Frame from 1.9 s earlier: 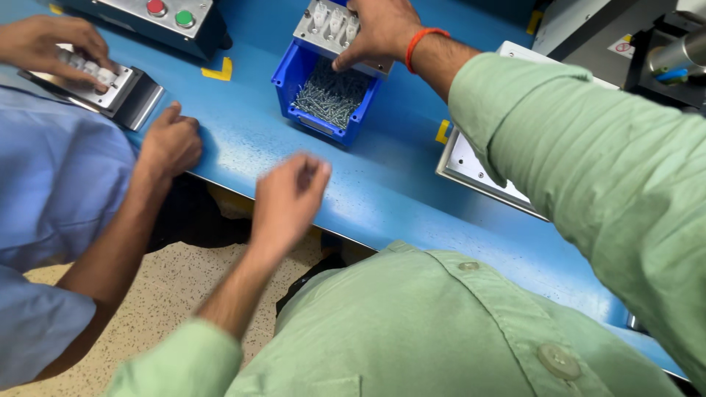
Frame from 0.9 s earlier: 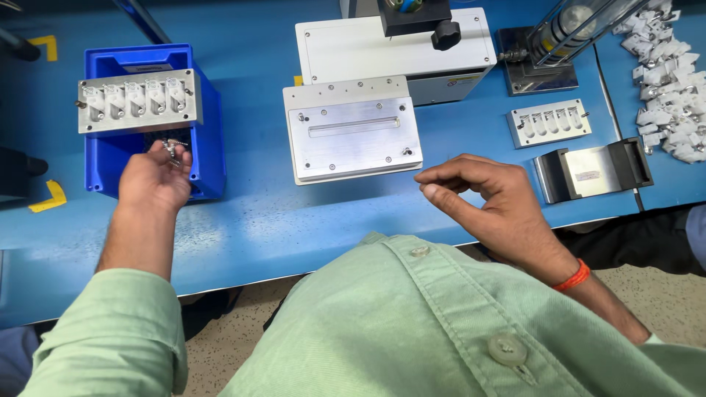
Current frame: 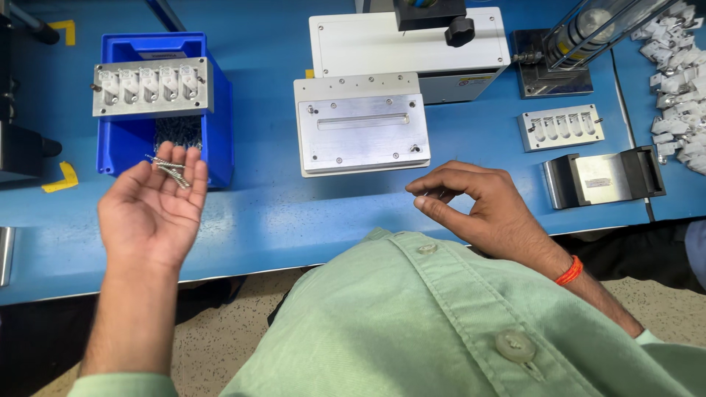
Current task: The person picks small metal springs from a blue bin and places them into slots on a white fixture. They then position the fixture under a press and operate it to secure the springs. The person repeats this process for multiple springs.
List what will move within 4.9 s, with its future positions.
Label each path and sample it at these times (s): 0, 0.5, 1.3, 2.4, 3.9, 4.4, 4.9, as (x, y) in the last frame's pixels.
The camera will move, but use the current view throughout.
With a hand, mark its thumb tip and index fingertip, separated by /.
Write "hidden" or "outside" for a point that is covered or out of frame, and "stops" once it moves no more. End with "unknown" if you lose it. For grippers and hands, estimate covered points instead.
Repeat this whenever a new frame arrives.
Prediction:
handful of small metal springs: (171, 170) (178, 165) (301, 197) (297, 158) (331, 154) (302, 166) (180, 235)
left hand: (150, 165)/(169, 149) (156, 149)/(168, 136) (310, 159)/(321, 152) (284, 149)/(307, 114) (307, 152)/(318, 171) (288, 162)/(284, 186) (173, 202)/(180, 216)
right hand: (418, 207)/(411, 194) (407, 214)/(402, 200) (337, 194)/(320, 130) (366, 123)/(350, 97) (331, 168)/(324, 150) (300, 165)/(292, 147) (182, 129)/(186, 114)

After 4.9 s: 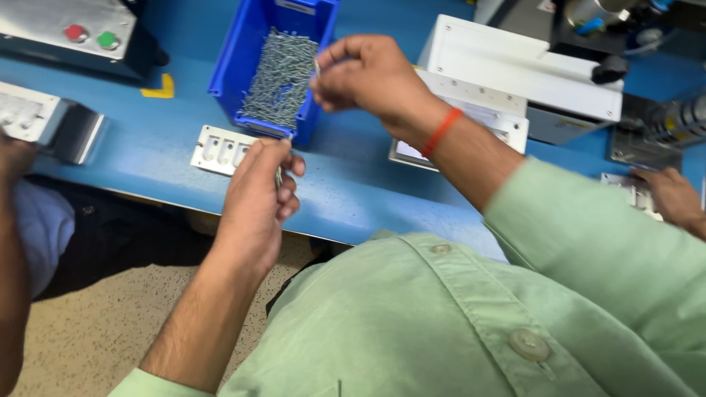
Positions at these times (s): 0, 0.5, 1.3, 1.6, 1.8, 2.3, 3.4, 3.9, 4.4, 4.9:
handful of small metal springs: (280, 176) (229, 214) (369, 187) (381, 191) (380, 188) hidden hidden (427, 226) (499, 238) (530, 198)
empty five-slot metal fixture: (234, 153) (240, 153) (672, 199) stops
metal fixture loaded with white parts: (632, 193) (632, 193) (632, 193) outside outside (531, 133) (499, 138) stops
left hand: (285, 144)/(285, 159) (216, 171)/(239, 196) (383, 150)/(392, 155) (399, 158)/(411, 154) (393, 158)/(399, 163) (405, 173)/(402, 193) (403, 191)/(401, 205) (434, 200)/(443, 201) (515, 205)/(524, 209) (528, 196)/(529, 216)
right hand: (313, 79)/(316, 67) (292, 210)/(274, 168) (697, 236)/(691, 200) (673, 285)/(675, 233) (690, 276)/(701, 217) (485, 166)/(493, 95) unknown

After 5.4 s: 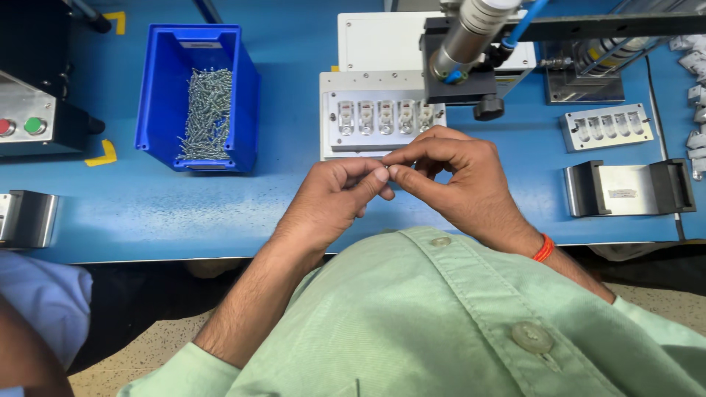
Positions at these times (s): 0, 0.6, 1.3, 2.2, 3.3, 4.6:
handful of small metal springs: (387, 169) (383, 167) (379, 165) (402, 169) (391, 170) (434, 160)
left hand: (385, 174)/(395, 182) (335, 170)/(348, 177) (379, 169)/(398, 167) (405, 163)/(411, 147) (395, 180)/(396, 164) (431, 166)/(438, 164)
right hand: (393, 175)/(388, 160) (333, 174)/(336, 163) (426, 171)/(429, 160) (497, 133)/(496, 124) (489, 101)/(491, 98) (444, 169)/(439, 153)

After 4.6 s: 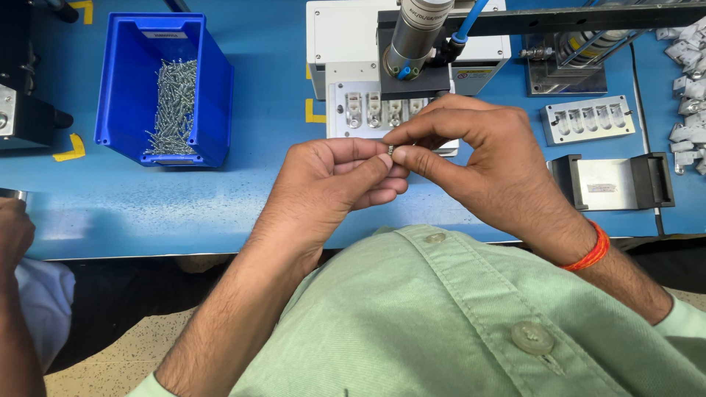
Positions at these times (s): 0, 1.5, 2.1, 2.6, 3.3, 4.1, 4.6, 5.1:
handful of small metal springs: (390, 151) (399, 139) (402, 132) (423, 123) (416, 142) (396, 126) (374, 121) (394, 143)
left hand: (387, 157)/(398, 155) (401, 148)/(402, 145) (396, 139)/(406, 136) (418, 134)/(426, 121) (409, 132)/(415, 139) (399, 137)/(395, 118) (378, 127)/(384, 123) (370, 137)/(384, 124)
right hand: (400, 160)/(395, 143) (410, 136)/(403, 127) (414, 135)/(411, 118) (457, 111)/(442, 119) (438, 132)/(444, 119) (408, 125)/(415, 131) (394, 124)/(392, 109) (408, 99)/(396, 113)

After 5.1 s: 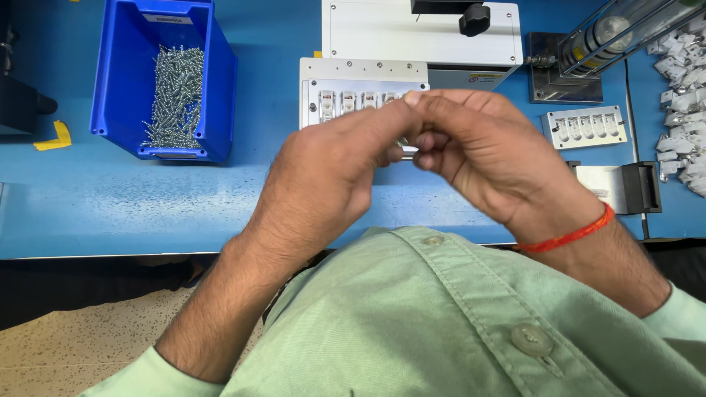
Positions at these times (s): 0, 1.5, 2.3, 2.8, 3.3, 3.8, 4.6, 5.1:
handful of small metal springs: (404, 141) (348, 117) (320, 123) (309, 123) (318, 122) (327, 122) hidden hidden
left hand: (382, 134)/(400, 121) (345, 120)/(357, 111) (321, 129)/(336, 128) (305, 121)/(319, 115) (300, 139)/(314, 140) (326, 121)/(342, 130) (280, 152)/(293, 151) (288, 155)/(299, 154)
right hand: (419, 98)/(404, 112) (370, 109)/(374, 107) (348, 112)/(344, 83) (354, 96)/(355, 83) (347, 108)/(348, 94) (331, 124)/(331, 115) (329, 101)/(329, 90) (328, 98)/(325, 88)

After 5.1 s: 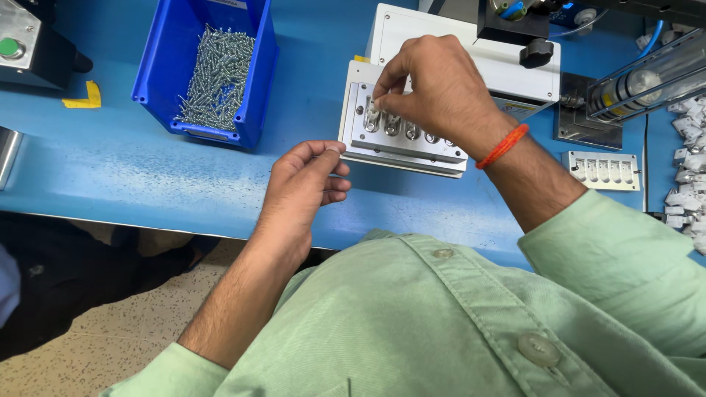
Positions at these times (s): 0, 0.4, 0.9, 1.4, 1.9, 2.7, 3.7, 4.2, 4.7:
metal fixture loaded with white parts: (411, 122) (411, 122) (411, 122) (416, 115) (192, 62) (210, 61) outside hidden hidden
empty five-slot metal fixture: hidden (320, 174) (320, 174) (320, 174) (320, 174) (335, 174) (529, 159) (558, 153) (558, 153)
left hand: (336, 151)/(344, 151) (327, 156)/(337, 157) (328, 159)/(338, 159) (348, 158)/(351, 156) (202, 68)/(212, 64) (190, 71)/(206, 87) (287, 192)/(286, 180) (219, 74)/(214, 41) (231, 61)/(223, 56)
right hand: (380, 102)/(380, 92) (390, 100)/(391, 90) (386, 103)/(388, 93) (417, 160)/(413, 82) (238, 138)/(210, 27) (354, 209)/(335, 168) (543, 185)/(530, 159) (453, 226)/(458, 185) (450, 231)/(458, 185)

